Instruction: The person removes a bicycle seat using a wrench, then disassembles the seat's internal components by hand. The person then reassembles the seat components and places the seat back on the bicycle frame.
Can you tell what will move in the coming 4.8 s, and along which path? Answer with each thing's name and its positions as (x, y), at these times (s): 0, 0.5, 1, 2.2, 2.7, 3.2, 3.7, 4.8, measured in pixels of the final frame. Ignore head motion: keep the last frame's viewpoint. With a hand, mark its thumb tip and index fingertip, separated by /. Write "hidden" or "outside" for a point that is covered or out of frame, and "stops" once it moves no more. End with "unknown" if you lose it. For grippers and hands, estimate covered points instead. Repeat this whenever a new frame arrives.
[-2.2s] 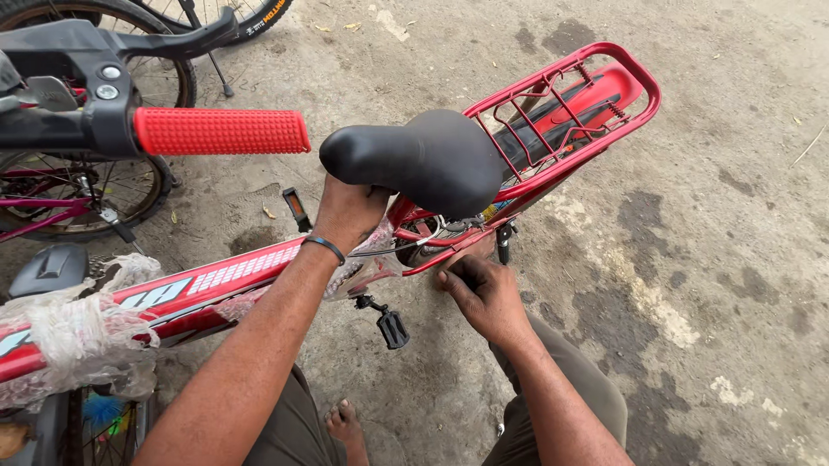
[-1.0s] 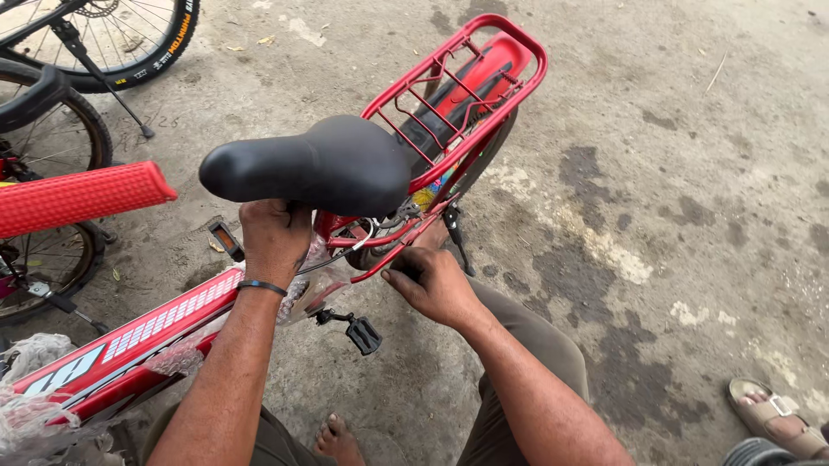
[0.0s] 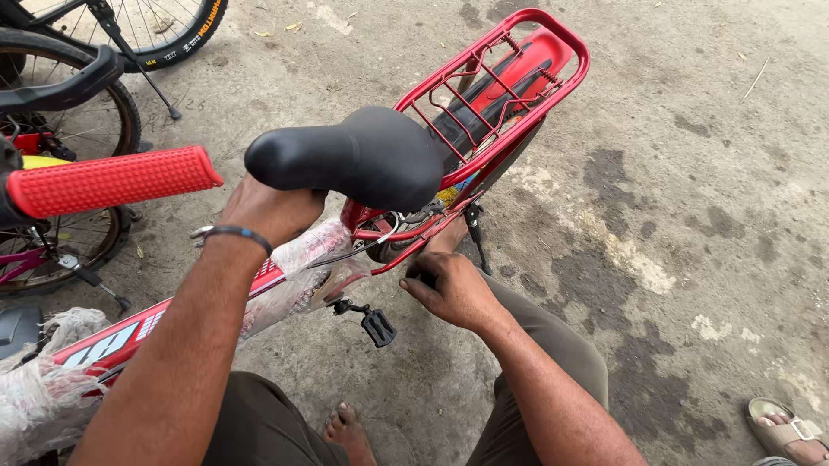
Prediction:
silver combination wrench: (203, 234) hidden hidden (278, 232) (193, 234) hidden hidden (184, 223)
left hand: (321, 187)/(320, 180) (338, 185)/(341, 174) (317, 184)/(319, 184) (295, 178)/(292, 171) (306, 186)/(305, 171) (327, 183)/(331, 168) (308, 180)/(305, 175) (298, 185)/(295, 179)

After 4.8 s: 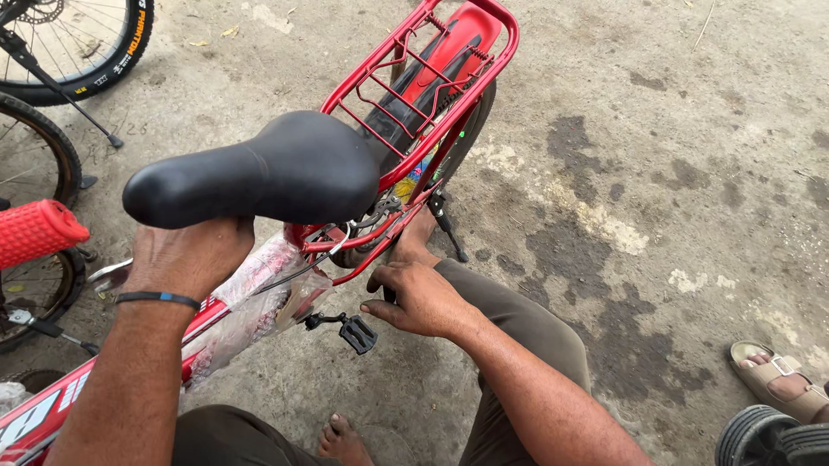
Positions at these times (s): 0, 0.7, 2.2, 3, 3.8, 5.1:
black bicycle seat: (268, 173) (268, 173) (268, 173) (288, 175) (308, 170) (320, 179)
silver combination wrench: (111, 273) (140, 292) (365, 277) (386, 257) hidden (346, 384)
left hand: (237, 212)/(233, 207) (235, 194)/(239, 185) (363, 294)/(346, 282) (271, 232)/(196, 200) (278, 236)/(204, 201) (242, 184)/(249, 160)
right hand: (367, 313)/(375, 292) (367, 311)/(375, 293) (375, 356)/(357, 308) (384, 251)/(379, 271) (351, 217)/(342, 240) (372, 119)/(367, 119)

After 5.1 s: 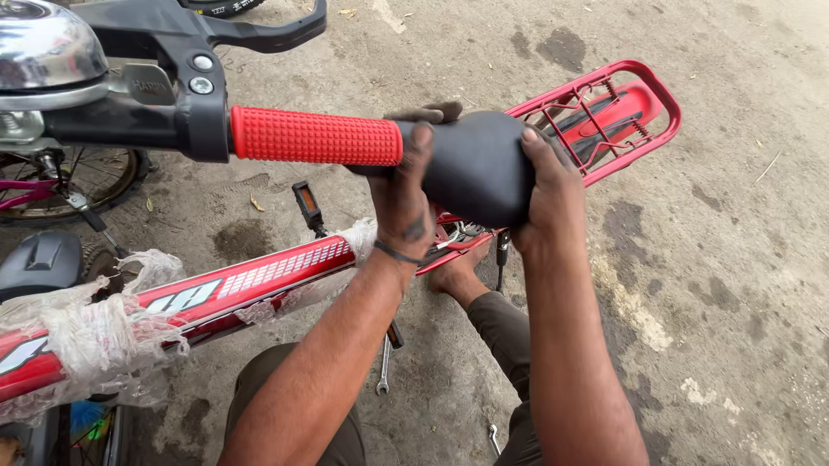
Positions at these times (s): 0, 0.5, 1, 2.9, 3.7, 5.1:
black bicycle seat: (464, 166) (462, 167) (463, 165) (623, 195) (504, 240) (517, 277)
left hand: (434, 147)/(435, 127) (443, 149)/(436, 133) (437, 148)/(430, 132) (510, 213)/(538, 202) (508, 291)/(471, 222) (491, 305)/(510, 275)
right hand: (531, 132)/(514, 129) (510, 112)/(504, 127) (521, 110)/(515, 112) (503, 200)/(484, 194) (539, 274)/(523, 276) (381, 367)/(389, 341)

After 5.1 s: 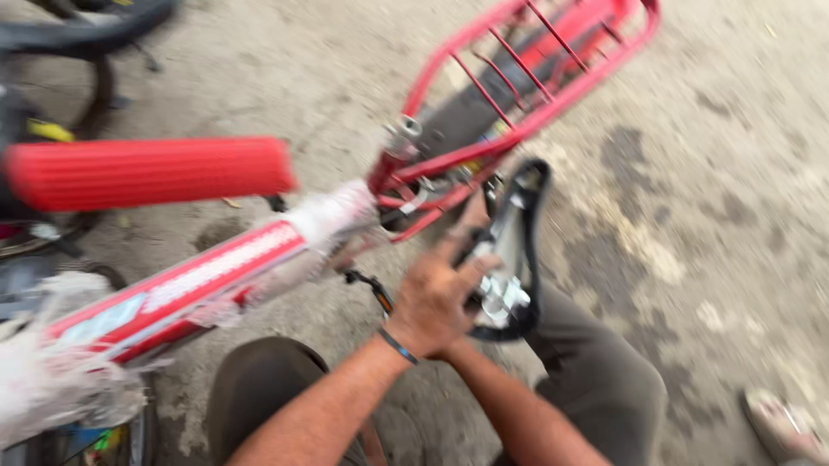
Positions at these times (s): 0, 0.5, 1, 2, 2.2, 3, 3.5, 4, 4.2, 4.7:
black bicycle seat: (508, 259) (507, 287) (512, 290) (599, 371) (597, 394) (574, 336) (568, 336) (576, 362) (583, 374) (581, 378)
silver combination wrench: (391, 334) (391, 334) (391, 334) outside outside (674, 361) (604, 451) (607, 445) outside (645, 370)
left hand: (482, 293)/(496, 259) (487, 318)/(498, 275) (492, 317)/(507, 277) (566, 378)/(588, 338) (565, 402)/(608, 372) (564, 353)/(569, 348) (560, 344)/(563, 339) (568, 370)/(579, 366) (571, 377)/(579, 374) (569, 390)/(577, 378)
right hand: (386, 361)/(393, 334) (380, 335)/(389, 318) (381, 332)/(386, 319) (764, 433)/(721, 425) (726, 432)/(686, 422) (619, 342)/(611, 359) (581, 385)/(586, 394) (589, 391)/(596, 396) (597, 417)/(601, 414) (615, 353)/(616, 379)

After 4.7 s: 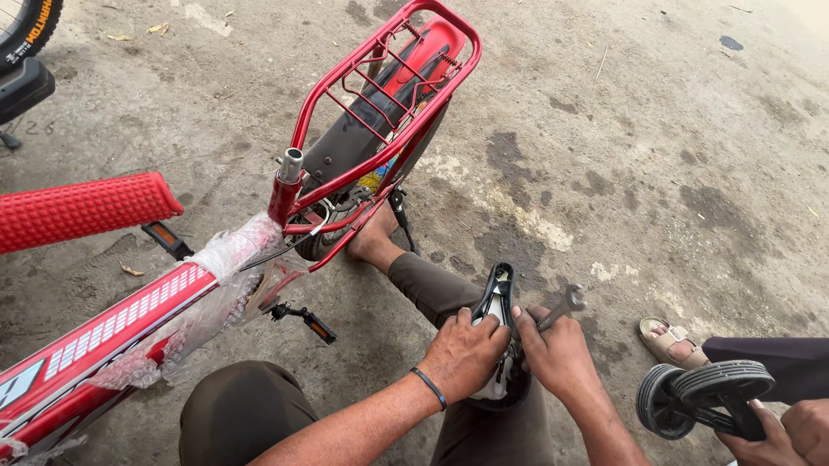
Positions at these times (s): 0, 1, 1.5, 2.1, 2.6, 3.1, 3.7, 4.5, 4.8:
black bicycle seat: (499, 339) (501, 333) (495, 334) (528, 369) (517, 365) stops
silver combination wrench: (551, 317) (555, 379) (531, 408) (564, 382) (552, 385) (547, 391) (550, 386) (554, 387) (552, 375)
left hand: (492, 352)/(495, 340) (510, 377)/(502, 343) (506, 368)/(495, 340) (530, 401)/(527, 343) (482, 368)/(497, 347) (491, 370)/(497, 350) (499, 371)/(494, 354) (507, 374)/(505, 352) (504, 369)/(504, 342)
right hand: (518, 308)/(526, 331) (514, 345)/(519, 365) (500, 366)/(511, 372) (559, 382)/(555, 355) (545, 397)/(543, 369) (548, 402)/(542, 365) (539, 392)/(541, 372) (548, 388)/(549, 374) (545, 380)/(546, 365)

